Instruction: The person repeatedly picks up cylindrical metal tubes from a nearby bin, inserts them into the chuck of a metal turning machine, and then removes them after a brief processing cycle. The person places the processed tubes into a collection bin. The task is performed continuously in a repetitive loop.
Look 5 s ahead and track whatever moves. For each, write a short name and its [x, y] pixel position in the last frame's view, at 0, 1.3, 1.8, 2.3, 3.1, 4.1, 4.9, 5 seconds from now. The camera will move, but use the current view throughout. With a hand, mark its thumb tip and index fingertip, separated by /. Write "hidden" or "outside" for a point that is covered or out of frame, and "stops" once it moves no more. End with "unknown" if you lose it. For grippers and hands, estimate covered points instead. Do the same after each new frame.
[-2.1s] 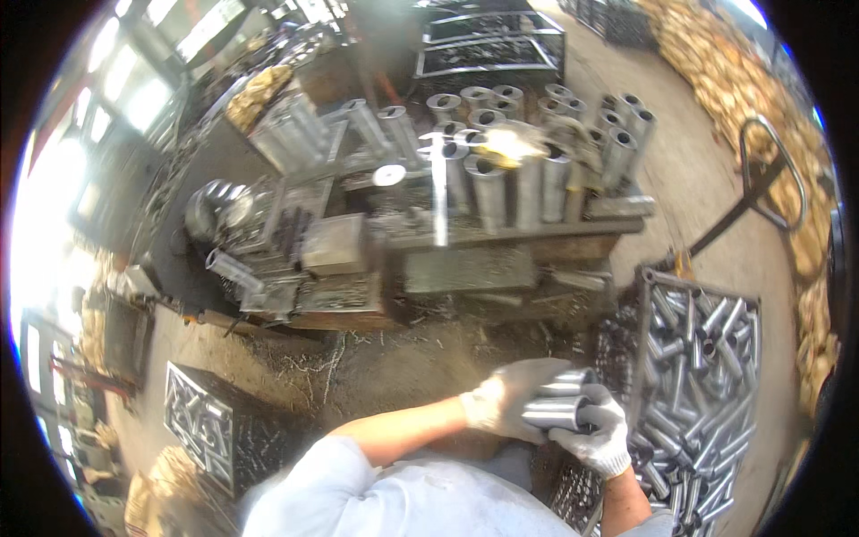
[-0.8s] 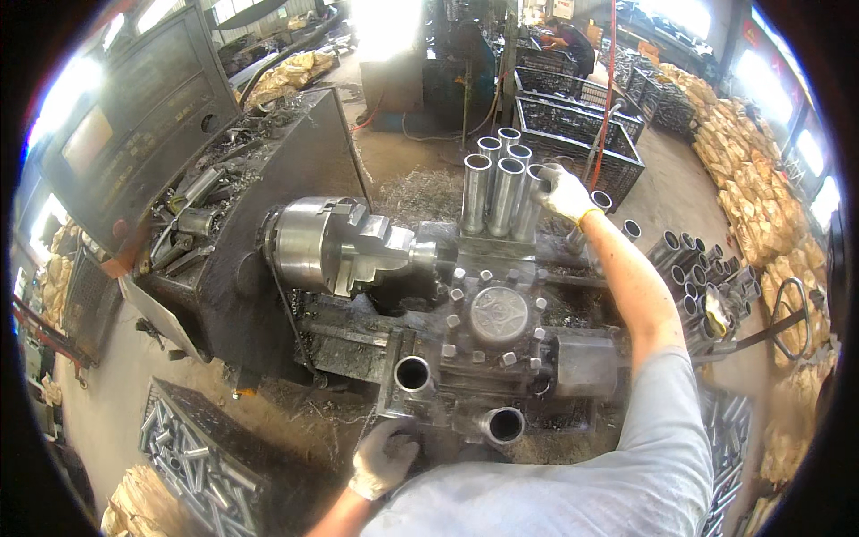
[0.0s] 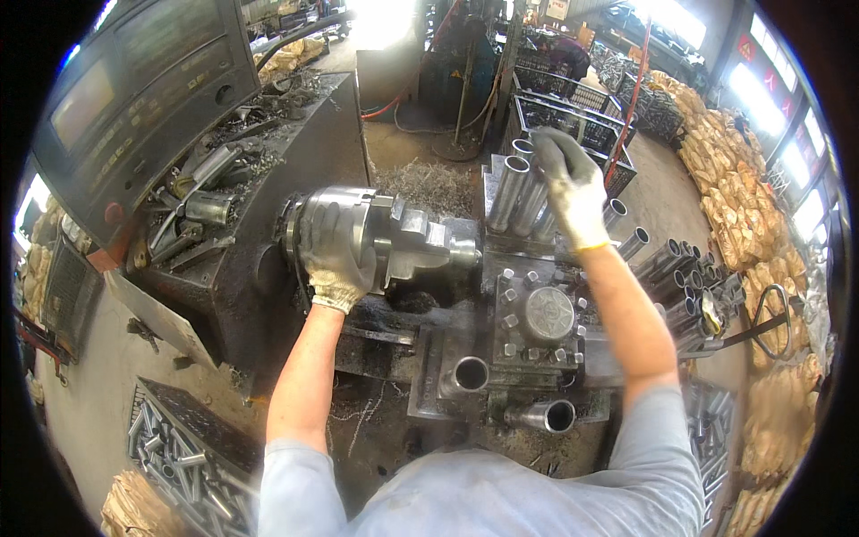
steel tube: [463, 251] [496, 245] [415, 407] [510, 466] [373, 432] [491, 235] [456, 246] [463, 250]
split steel sleeve half: hidden [526, 245] [430, 420] [433, 394] [434, 394] [499, 234] hidden hidden
split steel sleeve half: hidden [522, 257] [423, 424] [410, 433] [366, 431] [501, 244] hidden hidden
left hand: [366, 247]/[352, 209] [387, 275]/[362, 226] [422, 390]/[416, 382] [423, 424]/[415, 398] [331, 389]/[380, 391] [350, 372]/[345, 358] [234, 405]/[247, 413] [233, 405]/[244, 410]
right hand: [531, 156]/[525, 147] [546, 283]/[553, 238] [421, 442]/[434, 426] [492, 480]/[493, 439] [451, 437]/[458, 417] [517, 246]/[509, 216] [468, 270]/[464, 243] [494, 273]/[482, 248]

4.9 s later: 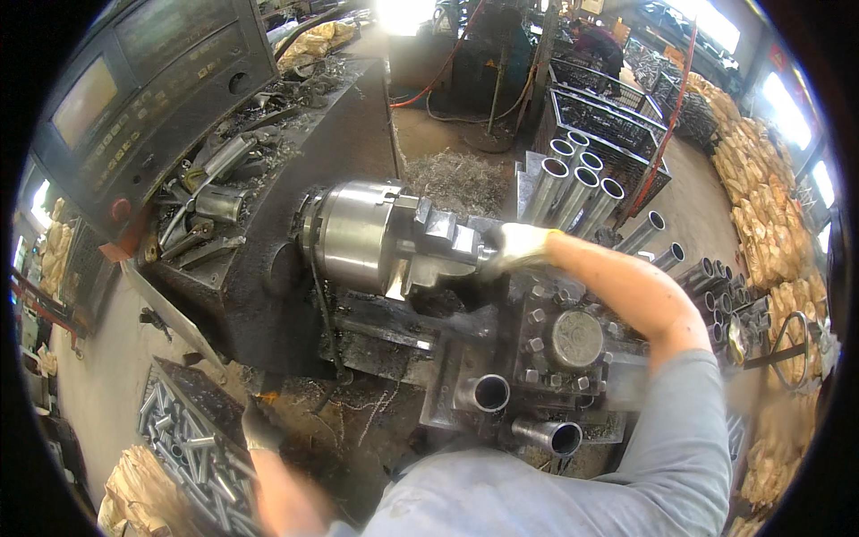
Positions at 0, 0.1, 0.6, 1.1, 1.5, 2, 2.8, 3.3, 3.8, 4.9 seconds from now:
steel tube: [546, 436] [546, 436] [546, 436] [546, 436] [533, 448] outside hidden hidden hidden hidden
left hand: [246, 395]/[259, 403] [246, 394]/[256, 400] [183, 253]/[154, 222] [249, 359]/[236, 338] [366, 527]/[360, 526] outside outside outside unknown
right hand: [494, 277]/[491, 247] [520, 280]/[510, 252] [655, 288]/[649, 278] [600, 450]/[610, 416] [522, 442]/[529, 435] outside unknown

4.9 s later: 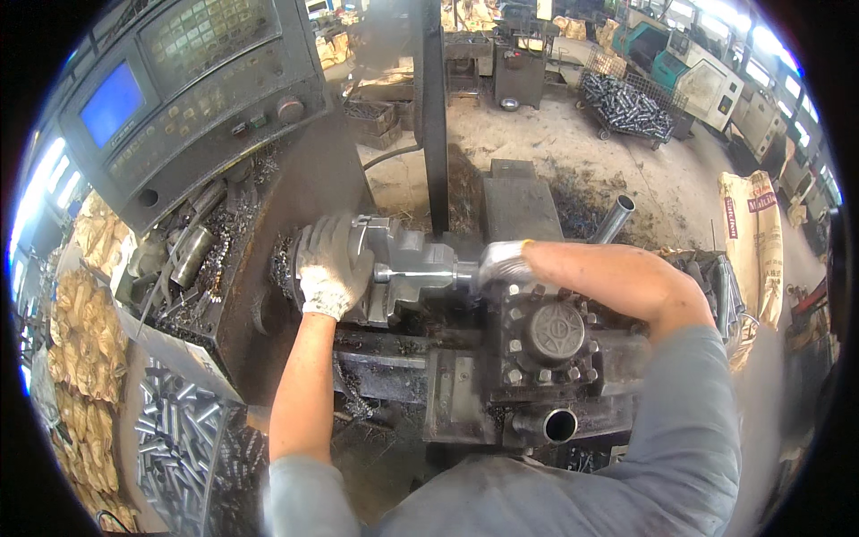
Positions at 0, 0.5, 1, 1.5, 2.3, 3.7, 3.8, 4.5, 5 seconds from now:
steel tube: [544, 426] [544, 426] [544, 426] [544, 426] [544, 426] [439, 390] [431, 396] [468, 267] [454, 255]
steel tube: [464, 274] [456, 273] [474, 270] [413, 404] [641, 487] hidden hidden hidden hidden
split steel sleeve half: hidden hidden [488, 264] [462, 399] [456, 402] [456, 391] [452, 401] hidden hidden
split steel sleeve half: hidden hidden hidden [442, 409] [393, 422] [432, 399] [427, 409] hidden hidden
left hand: [362, 252]/[347, 214] [363, 254]/[349, 216] [367, 254]/[349, 219] [442, 406]/[433, 357] [394, 385]/[417, 393] [425, 364]/[442, 352] [431, 361]/[446, 351] [334, 427]/[335, 424] [260, 428]/[271, 439]
right hand: [478, 291]/[478, 289] [480, 277]/[486, 253] [510, 286]/[511, 264] [447, 434]/[468, 405] [612, 501]/[608, 504] [416, 423]/[439, 392] [420, 434]/[438, 392] [487, 293]/[480, 265] [471, 282]/[458, 253]

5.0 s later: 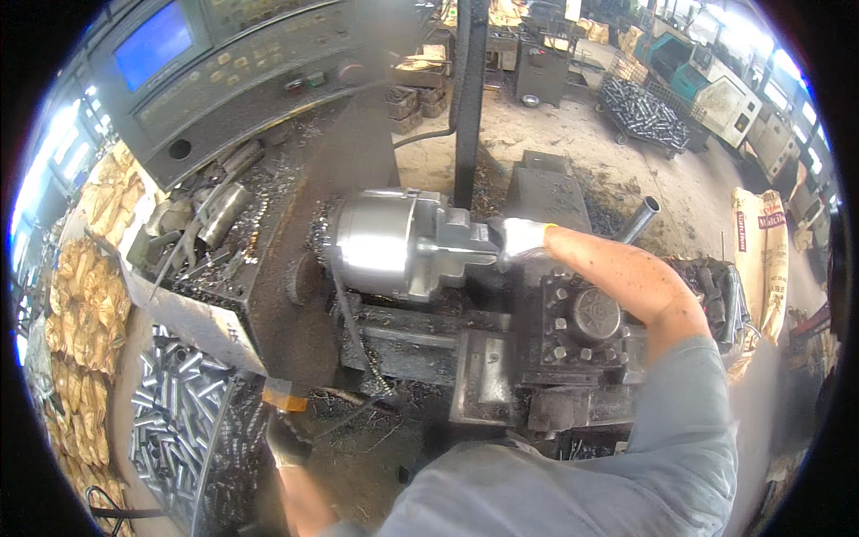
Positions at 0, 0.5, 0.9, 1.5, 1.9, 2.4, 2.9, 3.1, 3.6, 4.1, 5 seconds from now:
steel tube: [491, 242] [506, 255] [506, 255] [506, 255] hidden hidden hidden hidden hidden hidden hidden
left hand: [270, 408]/[281, 419] [271, 408]/[258, 403] [312, 156]/[285, 106] [415, 483]/[408, 480] outside outside outside unknown
right hand: [505, 270]/[492, 241] [542, 317]/[537, 283] [505, 432]/[503, 416] [457, 474]/[445, 458] outside outside unknown

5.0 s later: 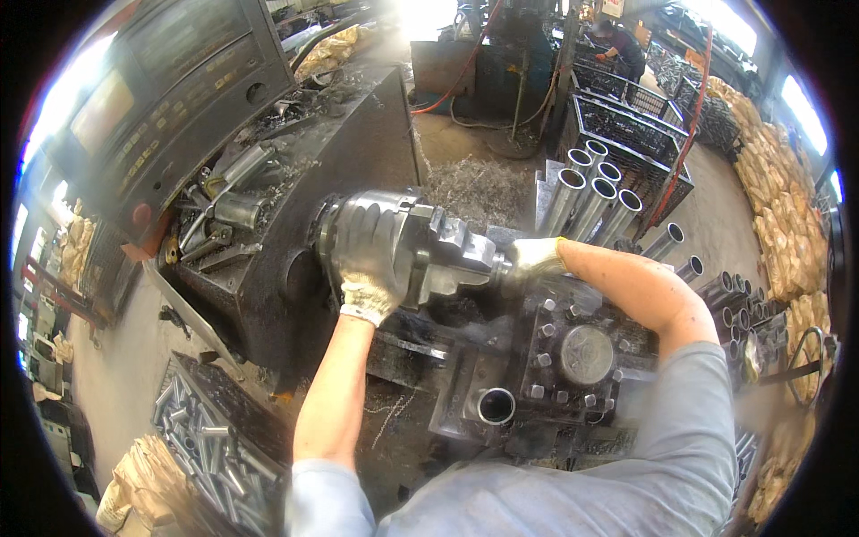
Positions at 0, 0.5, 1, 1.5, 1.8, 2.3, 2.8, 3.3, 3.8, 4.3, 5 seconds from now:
steel tube: [501, 267] [492, 270] [505, 267] [471, 411] [441, 412] [549, 459] [550, 452] stops
steel tube: [491, 407] [407, 310] [482, 379] [487, 379] [490, 380] [490, 380] [426, 365] [433, 383] [512, 263] [502, 269] [500, 269]
split steel sleeve half: hidden hidden hidden [491, 418] [454, 423] [459, 414] [449, 418] [434, 397] [538, 263] hidden hidden
split steel sleeve half: hidden hidden hidden [476, 425] [444, 429] [423, 415] [407, 382] [423, 396] [533, 278] hidden hidden
left hand: [410, 266]/[397, 217] [457, 320]/[439, 303] [496, 385]/[487, 359] [457, 438]/[454, 397] [448, 396]/[448, 389] [440, 413]/[439, 384] [399, 346]/[416, 334] [381, 363]/[431, 355] [453, 354]/[454, 327] [288, 400]/[301, 406] [265, 393]/[274, 401]
right hand: [504, 295]/[507, 288] [500, 293]/[503, 273] [530, 300]/[535, 280] [472, 458]/[505, 417] [441, 450]/[453, 432] [532, 441]/[531, 437] [451, 446]/[459, 425] [418, 426]/[442, 407] [558, 302]/[553, 248] [514, 300]/[517, 269] [505, 295]/[520, 274]

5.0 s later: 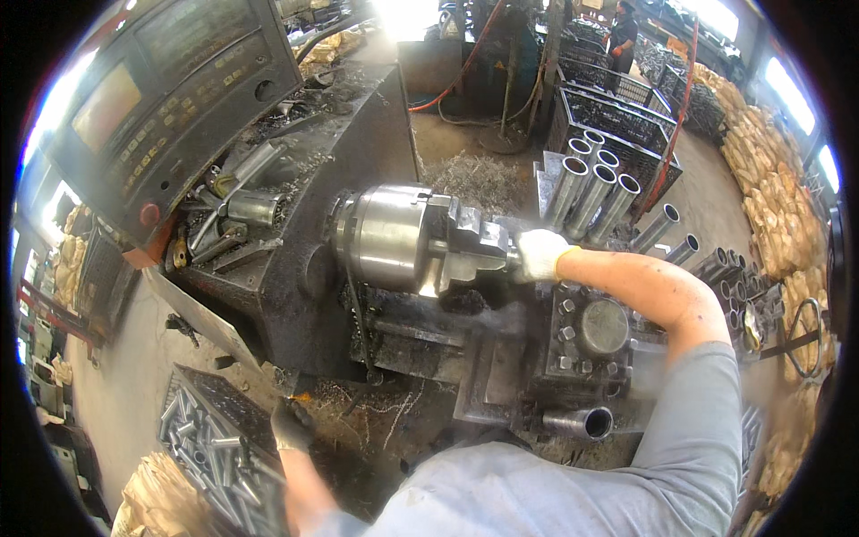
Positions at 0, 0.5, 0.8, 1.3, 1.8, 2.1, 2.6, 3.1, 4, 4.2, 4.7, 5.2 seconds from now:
steel tube: [577, 423] [577, 423] [577, 423] [577, 423] [492, 472] outside outside hidden hidden hidden hidden hidden
left hand: [278, 397]/[288, 405] [262, 387]/[249, 384] [217, 196]/[190, 164] [400, 431]/[395, 417] [417, 536]/[405, 527] outside outside outside unknown
right hand: [516, 280]/[528, 258] [630, 302]/[631, 269] [643, 401]/[647, 383] [596, 437]/[608, 408] [482, 462]/[487, 455] outside outside unknown

